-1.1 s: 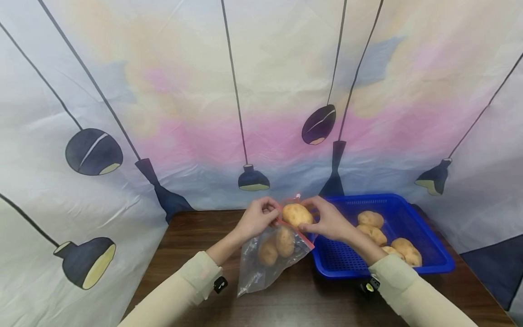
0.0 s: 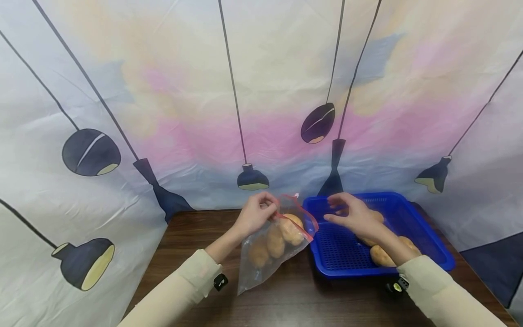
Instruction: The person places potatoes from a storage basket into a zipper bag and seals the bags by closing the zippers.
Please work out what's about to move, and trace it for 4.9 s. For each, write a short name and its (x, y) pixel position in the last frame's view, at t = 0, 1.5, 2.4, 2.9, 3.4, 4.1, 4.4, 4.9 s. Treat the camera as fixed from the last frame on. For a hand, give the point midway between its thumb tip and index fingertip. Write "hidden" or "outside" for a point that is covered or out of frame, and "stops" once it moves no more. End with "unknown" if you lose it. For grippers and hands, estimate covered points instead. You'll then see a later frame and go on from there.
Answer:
long yellow potato: (369, 239) (368, 233) (366, 229) (345, 221) (320, 216) (301, 222) (300, 223) (299, 226)
right hand: (321, 209) (364, 228) (362, 225) (341, 219) (316, 214) (295, 220) (294, 221) (293, 224)

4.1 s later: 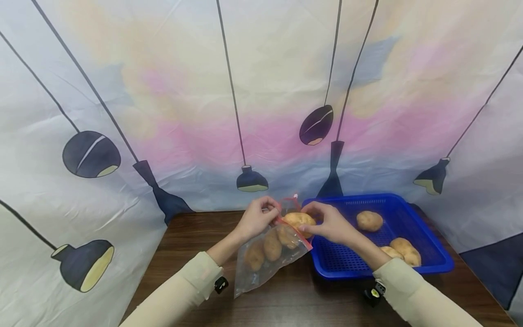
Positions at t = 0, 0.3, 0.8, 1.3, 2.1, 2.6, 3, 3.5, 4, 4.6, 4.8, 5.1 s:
long yellow potato: (299, 223) (298, 224) (297, 227) (295, 232) (287, 250) (287, 252) (286, 252) (283, 254) stops
right hand: (294, 221) (293, 222) (292, 225) (294, 228) (311, 224) (341, 217) (356, 211) (361, 213) (361, 214) (362, 221) stops

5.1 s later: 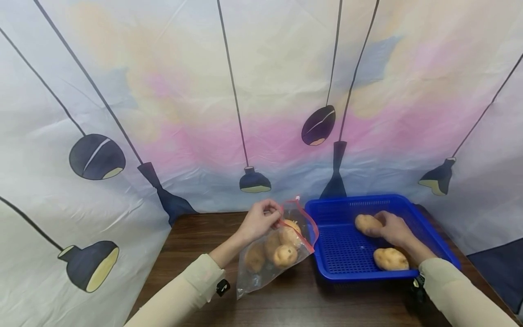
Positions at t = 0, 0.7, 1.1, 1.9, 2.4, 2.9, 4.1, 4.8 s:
small oval potato: (369, 225) (352, 222) (343, 220) (310, 218) (301, 218) (299, 217) (298, 229) (298, 228)
right hand: (365, 225) (347, 222) (337, 219) (306, 217) (296, 218) (293, 217) (307, 218) (329, 223)

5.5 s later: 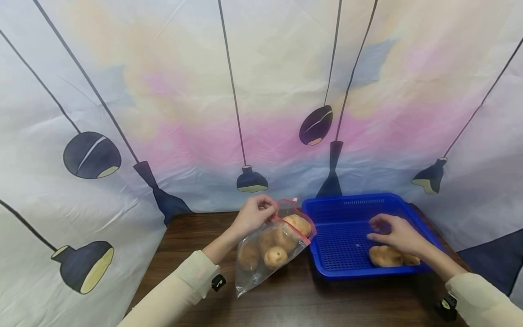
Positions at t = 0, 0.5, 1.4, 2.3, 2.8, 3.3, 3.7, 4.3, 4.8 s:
large oblong potato: (386, 256) (386, 256) (383, 255) (351, 233) (341, 227) (326, 216) (308, 212) (296, 213) (295, 214)
right hand: (362, 231) (370, 239) (376, 252) (346, 227) (337, 223) (321, 212) (302, 209) (288, 209) (287, 210)

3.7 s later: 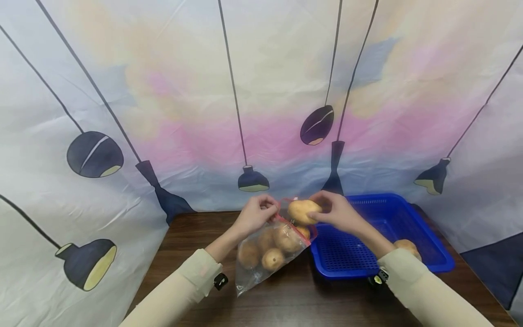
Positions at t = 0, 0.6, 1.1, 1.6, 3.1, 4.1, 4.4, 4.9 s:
clear zipper bag with red seal: (271, 245) (271, 246) (271, 246) (270, 246) (270, 246) (270, 242) (277, 232) (279, 230)
long yellow potato: (273, 260) (271, 260) (271, 261) (271, 261) (270, 261) (269, 259) (274, 252) (282, 255)
large oblong potato: (305, 213) (294, 213) (292, 213) (290, 217) (290, 218) (288, 215) (283, 206) hidden
left hand: (273, 209) (273, 209) (273, 209) (272, 209) (273, 209) (266, 204) (253, 194) (242, 193)
right hand: (302, 209) (288, 209) (288, 210) (296, 210) (310, 227) (309, 227) (312, 210) (301, 197)

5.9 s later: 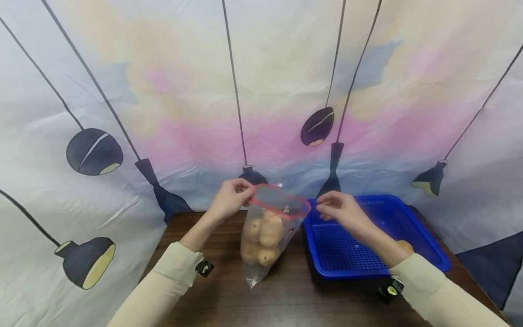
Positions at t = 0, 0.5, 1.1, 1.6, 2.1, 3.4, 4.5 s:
clear zipper bag with red seal: (269, 233) (280, 236) stops
long yellow potato: (267, 256) (275, 258) stops
plump yellow potato: (404, 249) (404, 249) (404, 249) (402, 253) (401, 253) (391, 251) (329, 210)
left hand: (249, 191) (264, 192) (274, 200) (277, 202) stops
right hand: (311, 205) (350, 213) (379, 231) (390, 245) (389, 248) (381, 251) (324, 208)

